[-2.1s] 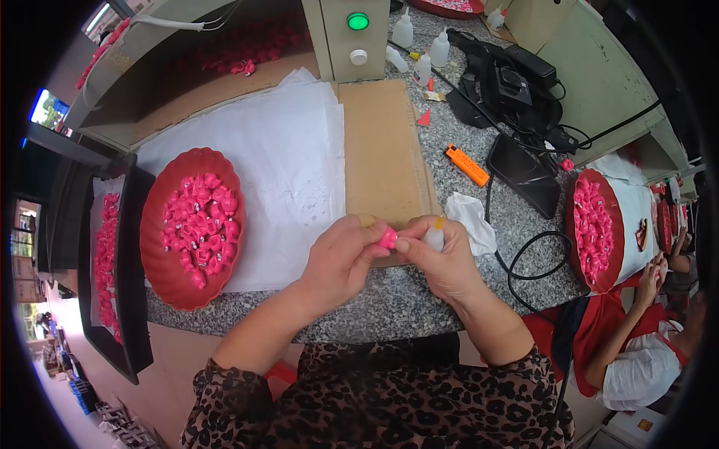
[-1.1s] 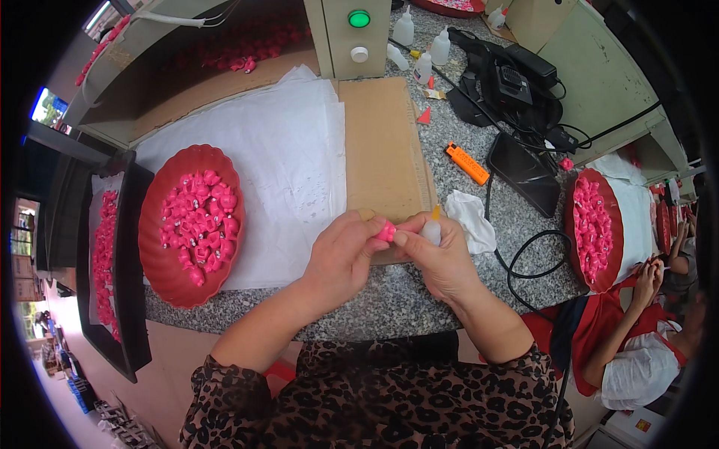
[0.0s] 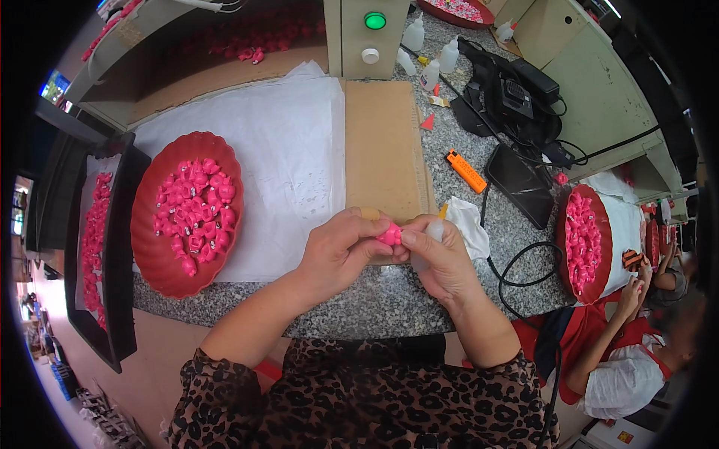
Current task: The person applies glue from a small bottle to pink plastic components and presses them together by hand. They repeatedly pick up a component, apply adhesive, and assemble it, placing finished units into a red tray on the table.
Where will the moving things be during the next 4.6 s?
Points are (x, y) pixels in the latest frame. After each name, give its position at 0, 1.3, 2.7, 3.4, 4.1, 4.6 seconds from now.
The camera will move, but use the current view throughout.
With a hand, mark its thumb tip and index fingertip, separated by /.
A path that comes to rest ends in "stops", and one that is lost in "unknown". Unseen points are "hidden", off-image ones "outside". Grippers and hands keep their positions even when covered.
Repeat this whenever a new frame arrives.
pink plastic component: (390, 235) (368, 221) (383, 225) (378, 214) (366, 194) (368, 197)
glue bottle with yellow nozzle: (430, 237) (421, 231) (426, 231) (424, 223) (456, 199) (451, 199)
left hand: (377, 244)/(383, 227) (385, 232)/(365, 216) (377, 232)/(376, 212) (371, 226)/(374, 202) (362, 202)/(364, 181) (365, 205)/(367, 185)
right hand: (409, 235)/(400, 235) (392, 229)/(383, 221) (396, 234)/(392, 216) (429, 212)/(418, 198) (460, 189)/(453, 191) (453, 186)/(447, 192)

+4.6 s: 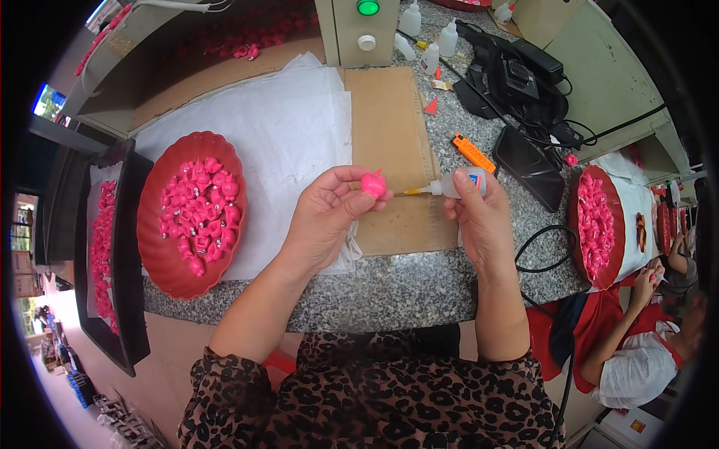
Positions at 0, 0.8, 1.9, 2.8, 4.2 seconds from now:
left hand: (370, 194)/(371, 173) (361, 185)/(365, 169) (364, 187)/(368, 168) (363, 187)/(367, 168) (360, 183)/(363, 163)
right hand: (461, 170)/(454, 176) (447, 176)/(450, 185) (448, 176)/(450, 187) (446, 179)/(450, 188) (454, 172)/(453, 178)

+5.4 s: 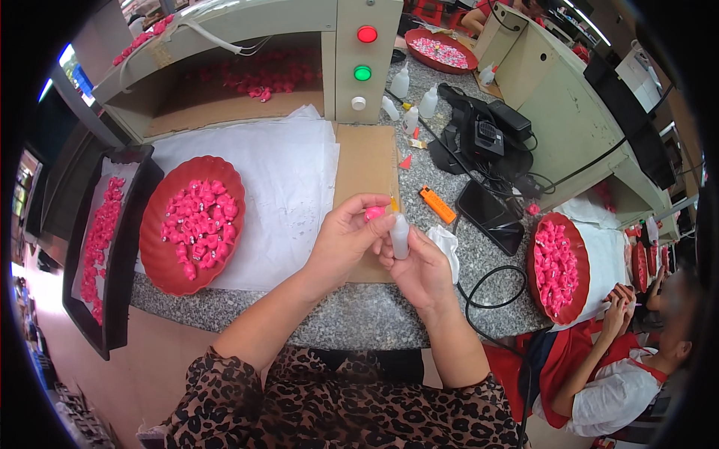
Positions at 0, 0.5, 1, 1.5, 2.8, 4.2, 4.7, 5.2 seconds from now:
pink plastic component: (375, 213) (365, 222) (360, 220) (360, 219) (390, 236) stops
glue bottle with yellow nozzle: (400, 236) (389, 242) (385, 244) (383, 242) (398, 253) stops
left hand: (389, 217)/(393, 208) (383, 221)/(385, 222) (380, 217)/(381, 220) (379, 219)/(381, 221) (409, 241)/(411, 244) stops
right hand: (412, 227)/(387, 225) (401, 232)/(375, 233) (401, 232)/(369, 243) (399, 233)/(369, 240) (436, 200)/(435, 207) (429, 201)/(434, 217) stops

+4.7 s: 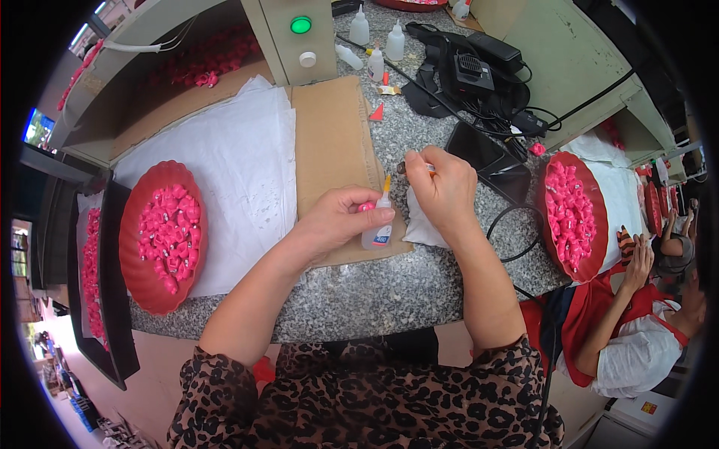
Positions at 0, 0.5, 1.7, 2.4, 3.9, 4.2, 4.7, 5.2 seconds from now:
pink plastic component: (366, 208) (367, 208) (368, 208) (367, 208) hidden (319, 159) stops
glue bottle with yellow nozzle: (379, 226) (378, 226) (379, 226) (379, 227) (377, 172) (424, 156) (410, 165) (412, 166)
orange lighter: (427, 169) (427, 169) (426, 168) (427, 169) (392, 158) stops
left hand: (392, 211)/(394, 211) (393, 213)/(394, 214) (392, 214)/(392, 210) (394, 214)/(394, 210) (345, 171)/(361, 161) (310, 157)/(324, 140) (310, 154)/(320, 142) (316, 156)/(326, 145)
right hand: (408, 155)/(423, 172) (409, 157)/(424, 173) (409, 155)/(424, 172) (410, 157)/(425, 172) (372, 187)/(378, 179) (432, 143)/(423, 145) (410, 150)/(406, 158) (412, 148)/(407, 160)

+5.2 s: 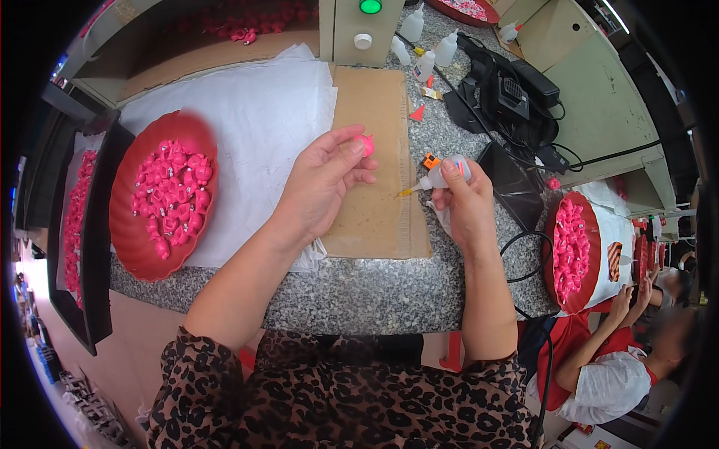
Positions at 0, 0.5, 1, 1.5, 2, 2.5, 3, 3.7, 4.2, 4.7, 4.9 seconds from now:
pink plastic component: (364, 146) (386, 174) (383, 186) (372, 185) (371, 187) (372, 187) (373, 188) (370, 185) stops
glue bottle with yellow nozzle: (446, 174) (471, 170) (458, 178) (455, 181) (460, 194) (451, 202) (439, 217) (448, 206) (453, 202) (450, 197) (444, 209)
left hand: (359, 142)/(367, 132) (387, 188)/(389, 157) (383, 198)/(388, 171) (371, 193)/(375, 174) (369, 196)/(375, 178) unknown
right hand: (451, 158)/(441, 167) (491, 160)/(474, 159) (480, 166)/(461, 164) (474, 171)/(455, 166) (465, 194)/(462, 177) (440, 207)/(459, 185) (416, 228)/(448, 200) (434, 212)/(454, 189) (439, 208)/(458, 189) (443, 200)/(454, 183) (422, 214)/(453, 190)

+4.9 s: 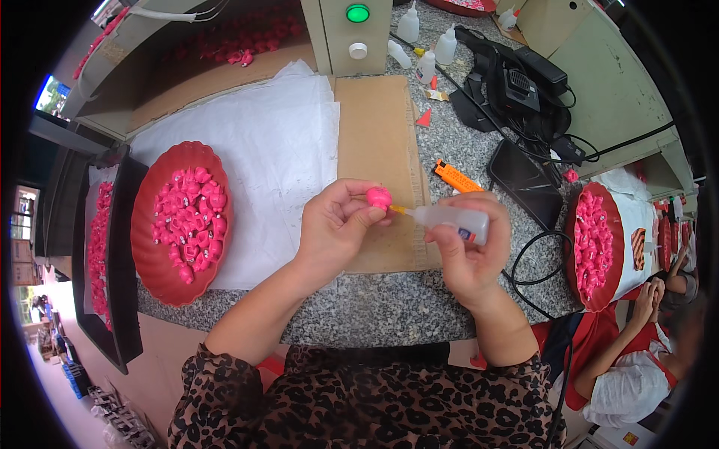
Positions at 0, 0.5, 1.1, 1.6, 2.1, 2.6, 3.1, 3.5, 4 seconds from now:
pink plastic component: (379, 199) (378, 194) (379, 195) (375, 197) (384, 207) (393, 218) (395, 222) stops
glue bottle with yellow nozzle: (454, 222) (465, 198) (464, 189) (490, 193) (473, 218) (444, 219) (438, 220) (435, 222) (430, 226)
crumpled white tissue: hidden hidden hidden (463, 223) (449, 244) (408, 253) (408, 255) (412, 258) (408, 262)
left hand: (382, 203)/(379, 187) (374, 195)/(383, 186) (379, 199)/(382, 184) (376, 201)/(379, 186) (383, 213)/(388, 195) (392, 230)/(399, 209) (395, 237)/(399, 216) (396, 240)/(403, 221) (395, 238)/(403, 221)
right hand: (432, 230)/(462, 202) (468, 193)/(465, 182) (459, 185)/(464, 172) (462, 202)/(464, 178) (445, 225)/(438, 222) (410, 226)/(408, 219) (404, 228)/(411, 224) (404, 235)/(412, 230) (405, 244)/(409, 236)

